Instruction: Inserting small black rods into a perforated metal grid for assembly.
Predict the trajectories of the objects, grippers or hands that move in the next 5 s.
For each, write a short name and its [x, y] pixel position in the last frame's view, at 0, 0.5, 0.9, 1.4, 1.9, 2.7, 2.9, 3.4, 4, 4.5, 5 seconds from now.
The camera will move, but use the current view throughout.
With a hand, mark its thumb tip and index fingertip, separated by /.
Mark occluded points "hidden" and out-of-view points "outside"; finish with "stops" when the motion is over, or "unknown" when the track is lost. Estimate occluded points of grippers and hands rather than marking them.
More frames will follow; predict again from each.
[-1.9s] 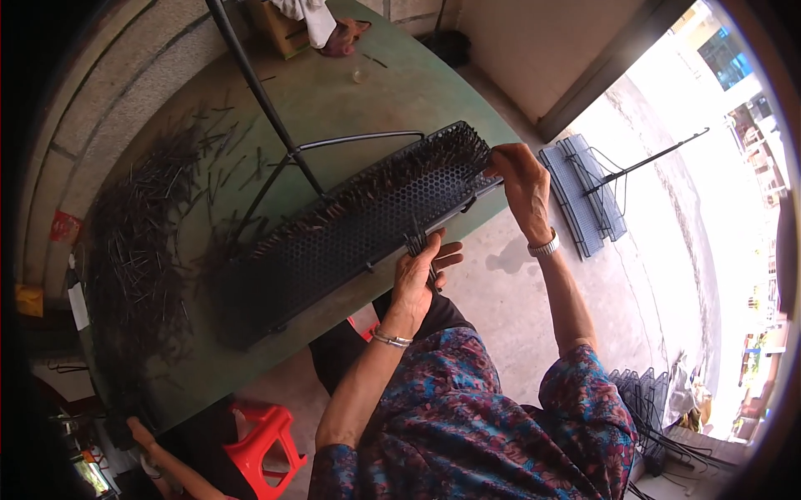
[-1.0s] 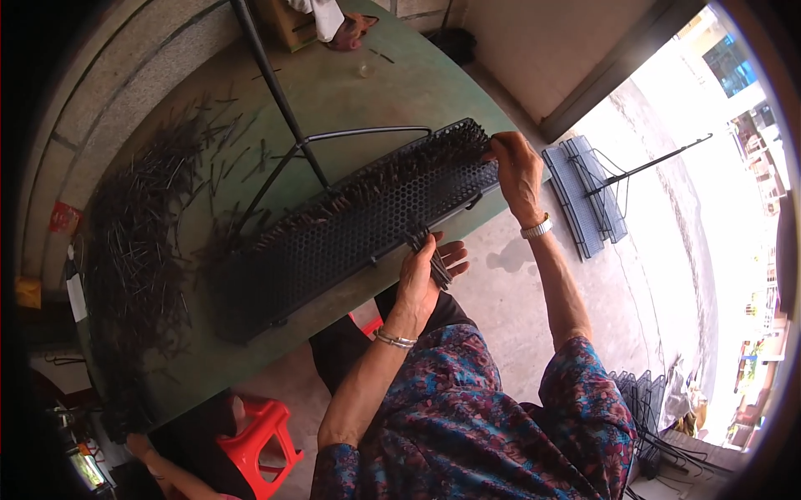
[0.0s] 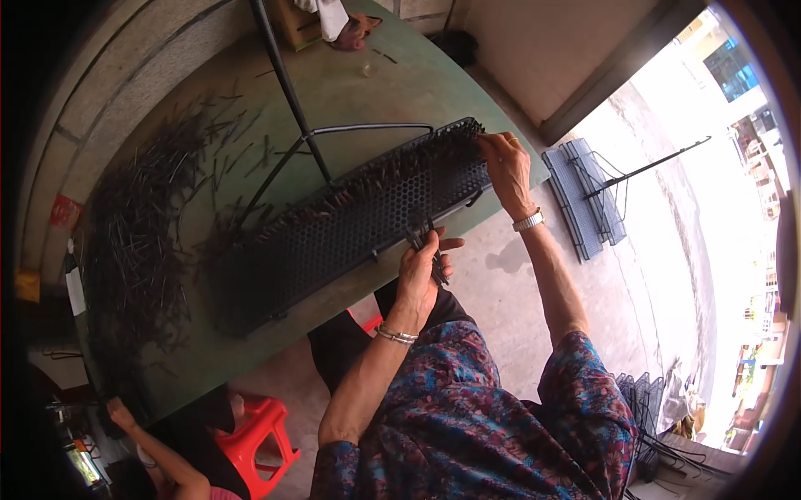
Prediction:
bundle of small black rods: [431, 254] [431, 253] [431, 255] [440, 262] [446, 262] [434, 264] [437, 260] [429, 251] [434, 252] [446, 248] [431, 248]
first pinch of black rods: hidden hidden hidden [456, 230] [471, 212] [505, 154] [505, 154] [493, 157] hidden hidden hidden
small black rod: hidden hidden hidden hidden hidden hidden hidden hidden hidden [465, 227] [510, 150]
left hand: [433, 231]/[444, 231] [437, 230]/[446, 228] [441, 230]/[451, 227] [460, 241]/[470, 238] [472, 248]/[476, 245] [438, 240]/[453, 244] [442, 232]/[457, 237] [439, 234]/[451, 244] [446, 234]/[458, 241] [464, 241]/[474, 245] [434, 230]/[445, 231]
right hand: [485, 142]/[482, 135] [486, 150]/[486, 145] [451, 202]/[453, 197] [464, 212]/[461, 217] [478, 217]/[472, 216] [523, 144]/[524, 141] [520, 144]/[521, 142] [505, 155]/[504, 149] [512, 157]/[509, 151] [477, 211]/[472, 207] [531, 143]/[531, 140]

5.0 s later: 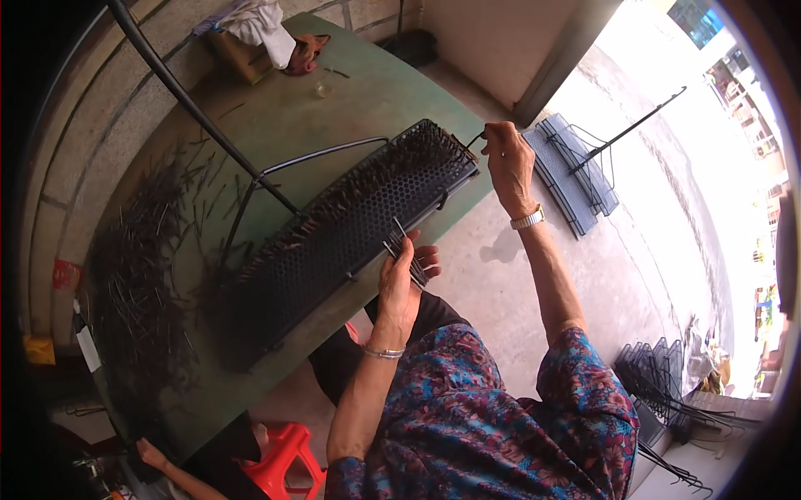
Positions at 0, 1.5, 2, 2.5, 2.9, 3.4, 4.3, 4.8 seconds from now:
bundle of small black rods: [408, 257] [428, 257] [429, 257] [416, 254] [423, 257] stops
second pinch of black rods: hidden hidden [446, 250] [467, 155] [467, 155] [457, 154] hidden hidden
left hand: [407, 240]/[420, 238] [439, 243]/[457, 254] [438, 241]/[459, 251] [425, 244]/[439, 260] [431, 248]/[445, 265] stops
right hand: [492, 131]/[491, 129] [451, 231]/[449, 235] [454, 229]/[454, 232] [482, 142]/[484, 142] [480, 142]/[481, 142] [462, 144]/[466, 142] [464, 143]/[467, 142] [455, 149]/[459, 147]

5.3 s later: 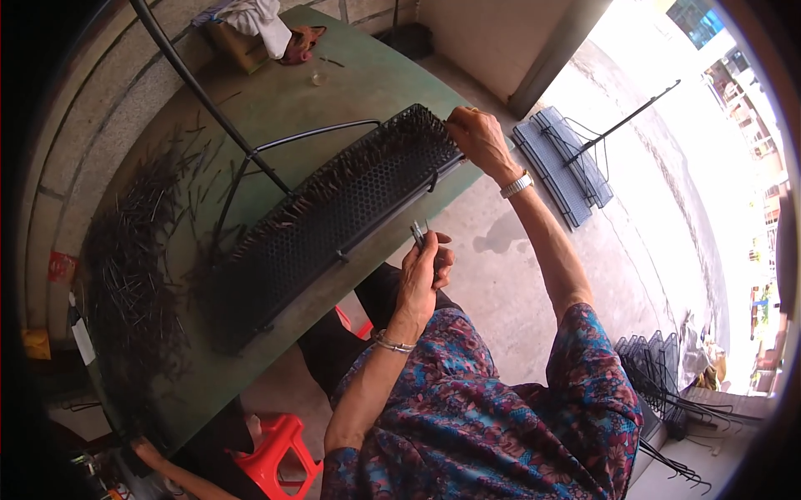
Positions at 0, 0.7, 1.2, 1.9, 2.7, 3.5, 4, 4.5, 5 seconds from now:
right hand: [451, 125]/[455, 125] [450, 125]/[455, 125] [451, 125]/[453, 123] [445, 133]/[446, 131] [462, 135]/[461, 128] [461, 148]/[459, 137] [437, 213]/[433, 215] [468, 142]/[466, 140] [456, 133]/[456, 131]

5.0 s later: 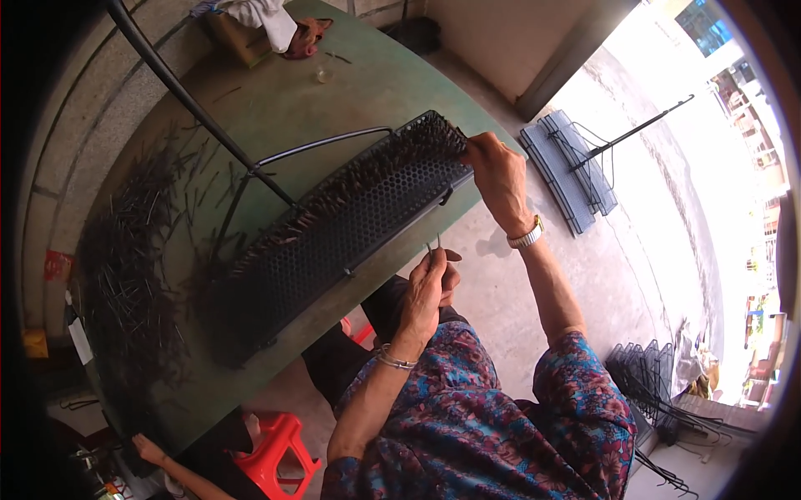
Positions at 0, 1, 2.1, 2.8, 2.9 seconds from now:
bundle of small black rods: [434, 250] [436, 250] [467, 207] hidden hidden
left hand: [440, 248]/[455, 260] [444, 249]/[459, 262] [447, 252]/[459, 256] [441, 264]/[456, 270] [440, 264]/[456, 270]
right hand: [472, 145]/[472, 143] [457, 143]/[460, 138] [486, 185]/[482, 184] [467, 153]/[464, 141] [466, 152]/[463, 139]

